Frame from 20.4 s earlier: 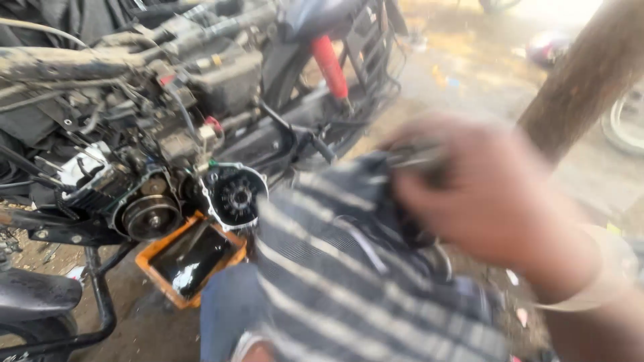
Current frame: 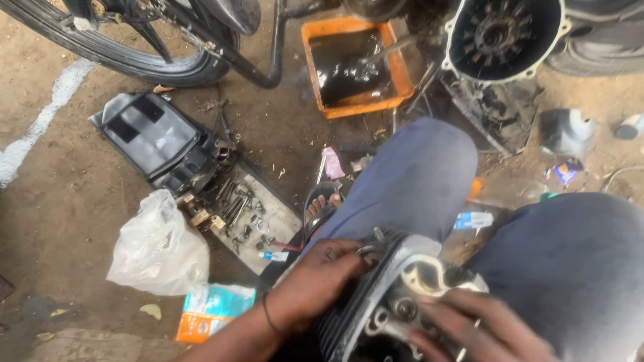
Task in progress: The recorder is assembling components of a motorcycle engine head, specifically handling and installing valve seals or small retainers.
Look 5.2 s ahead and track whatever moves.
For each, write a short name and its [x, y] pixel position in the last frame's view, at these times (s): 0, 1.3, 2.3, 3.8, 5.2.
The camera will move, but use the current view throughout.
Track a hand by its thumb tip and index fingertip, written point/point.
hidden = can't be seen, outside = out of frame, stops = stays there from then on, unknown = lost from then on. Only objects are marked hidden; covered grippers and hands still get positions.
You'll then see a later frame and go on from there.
left hand: [365, 262]/[383, 267] [367, 339]/[378, 309] [365, 329]/[356, 315] [325, 279]/[338, 268] [401, 331]/[393, 293]
right hand: [429, 327]/[433, 301] [393, 323]/[415, 270] [391, 320]/[395, 300] [390, 324]/[403, 294] [411, 342]/[423, 293]

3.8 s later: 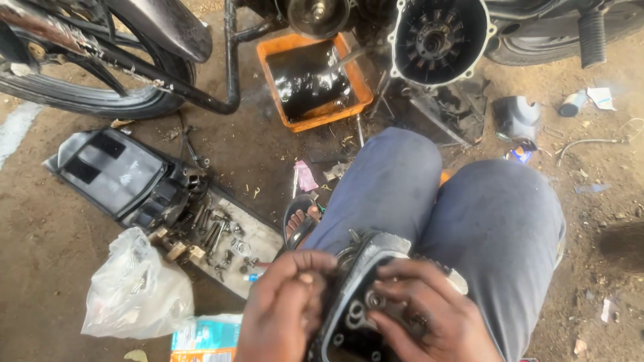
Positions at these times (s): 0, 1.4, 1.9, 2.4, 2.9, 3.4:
metal engine cylinder head: [377, 307] [392, 301] [405, 320] [412, 320] [408, 308] [422, 301]
left hand: [308, 285]/[320, 273] [387, 323]/[375, 287] [377, 321]/[364, 308] [399, 351]/[409, 299] [367, 320]/[374, 317] [369, 323]/[360, 298]
right hand: [377, 318]/[385, 286] [403, 335]/[407, 284] [386, 340]/[402, 306] [399, 346]/[411, 312] [408, 333]/[399, 294] [394, 323]/[388, 263]

